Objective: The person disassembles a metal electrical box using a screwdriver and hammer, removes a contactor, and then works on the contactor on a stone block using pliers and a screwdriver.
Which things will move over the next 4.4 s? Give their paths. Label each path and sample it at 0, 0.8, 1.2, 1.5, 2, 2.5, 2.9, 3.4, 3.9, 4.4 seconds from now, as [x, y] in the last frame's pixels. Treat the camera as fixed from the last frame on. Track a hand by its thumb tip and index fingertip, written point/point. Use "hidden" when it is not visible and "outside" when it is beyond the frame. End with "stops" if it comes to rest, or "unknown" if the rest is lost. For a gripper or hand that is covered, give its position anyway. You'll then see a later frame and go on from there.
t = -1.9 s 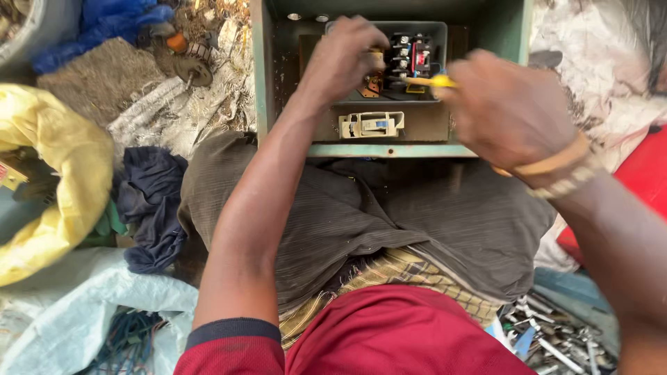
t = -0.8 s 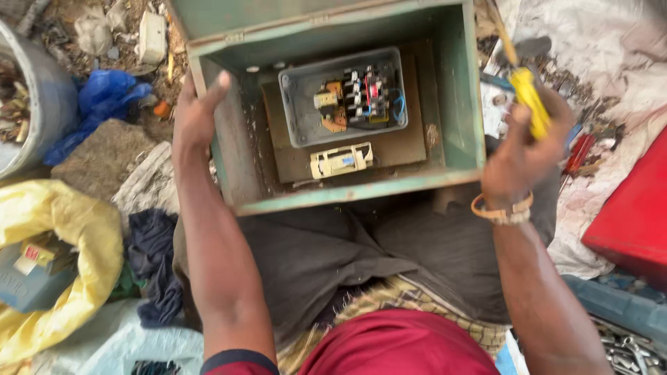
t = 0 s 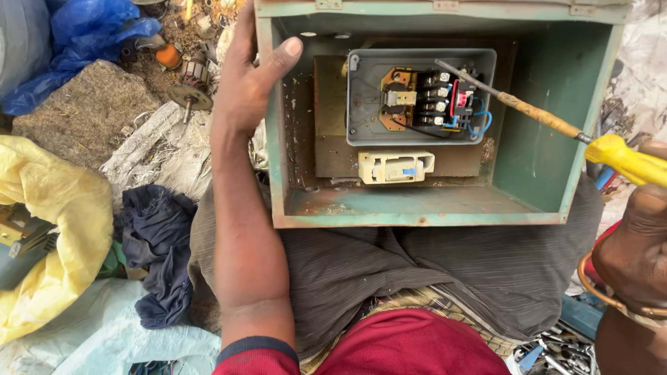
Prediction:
yellow-handled screwdriver: [599, 147] [526, 97] [497, 116] [486, 118] [478, 115] [475, 81] [462, 76] [445, 66] [473, 71] hidden
black contactor with brass plate: [429, 100] [433, 72] [439, 72] [436, 66] [433, 66] [436, 66] [431, 69] [419, 81] [424, 99] [458, 127]
left hand: [297, 51]/outside [292, 87]/[261, 33] [276, 92]/[250, 46] [284, 87]/[253, 32] [282, 88]/[251, 35] [284, 83]/[258, 30] [285, 89]/[257, 35] [284, 90]/[259, 34] [295, 70]/[271, 0] [421, 83]/[421, 41]
right hand: [639, 190]/[623, 176] [562, 105]/[619, 70] [525, 145]/[598, 89] [504, 144]/[566, 96] [492, 144]/[548, 102] [486, 99]/[509, 74] [555, 75]/[507, 113] [509, 62]/[464, 85] [499, 105]/[510, 74] [441, 66]/[464, 51]

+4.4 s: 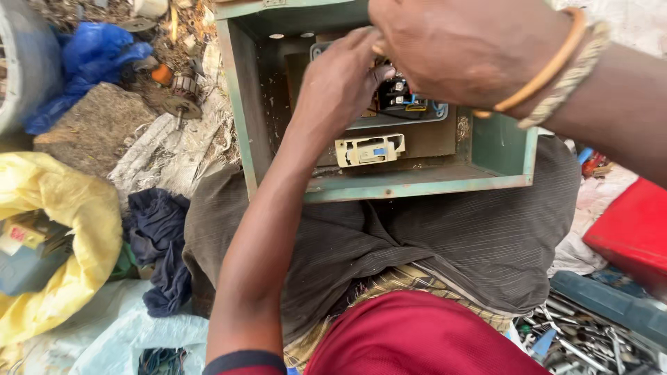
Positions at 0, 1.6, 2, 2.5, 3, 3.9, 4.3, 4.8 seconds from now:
yellow-handled screwdriver: hidden hidden hidden [365, 40] [350, 53] [359, 35] [357, 43] [361, 39]
left hand: [388, 72]/[383, 35] [351, 71]/[354, 63] [356, 69]/[356, 57] [366, 66]/[360, 43] [352, 76]/[347, 63] [351, 71]/[357, 62] [349, 76]/[354, 65] [348, 76]/[358, 64]
right hand: [394, 52]/[412, 35] [349, 46]/[345, 27] [358, 72]/[347, 54] [355, 66]/[355, 40] [347, 78]/[356, 51] [353, 66]/[366, 40] stops

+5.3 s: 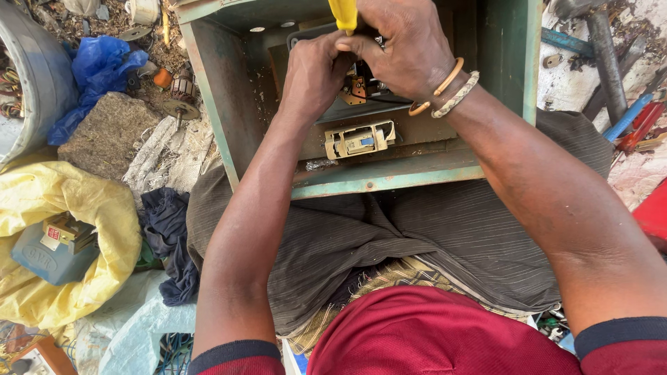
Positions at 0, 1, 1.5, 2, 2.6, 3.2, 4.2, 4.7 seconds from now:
left hand: [350, 51]/[354, 36] [348, 59]/[350, 38] [351, 52]/[352, 35] [353, 51]/[350, 42] [351, 55]/[350, 32] [349, 56]/[349, 30] [357, 49]/[351, 26] [356, 94]/[350, 58]
right hand: [341, 47]/[347, 16] [338, 62]/[345, 22] [339, 46]/[353, 24] [344, 43]/[342, 16] [335, 49]/[345, 24] [339, 52]/[349, 27] [359, 18]/[351, 12] outside/[423, 2]

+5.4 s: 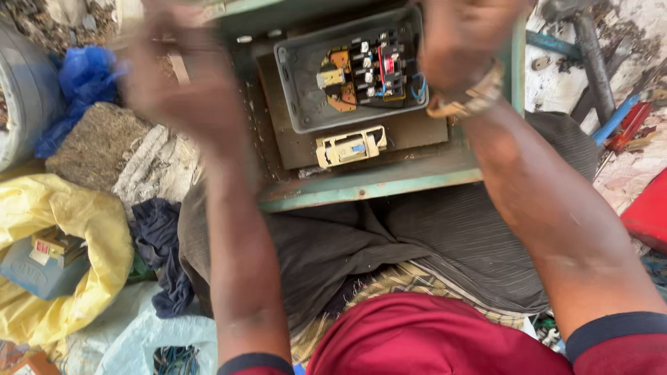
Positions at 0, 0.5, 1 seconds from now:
green metal electrical box: [354, 92] [354, 81] [348, 72]
yellow-handled screwdriver: hidden [533, 13] [574, 13]
black contactor with brass plate: [365, 75] [367, 73] [365, 52]
left hand: [228, 33]/[196, 22] outside outside/[76, 12]
right hand: outside/[469, 14] [502, 6]/[544, 16] outside/[558, 32]

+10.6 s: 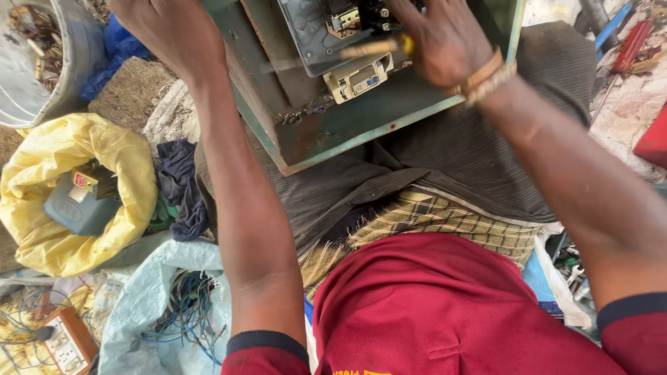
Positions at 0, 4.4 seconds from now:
green metal electrical box: [354, 52] [296, 6]
black contactor with brass plate: [360, 15] outside
left hand: outside/[157, 10] outside
right hand: [398, 47]/[392, 11] [600, 15]/outside

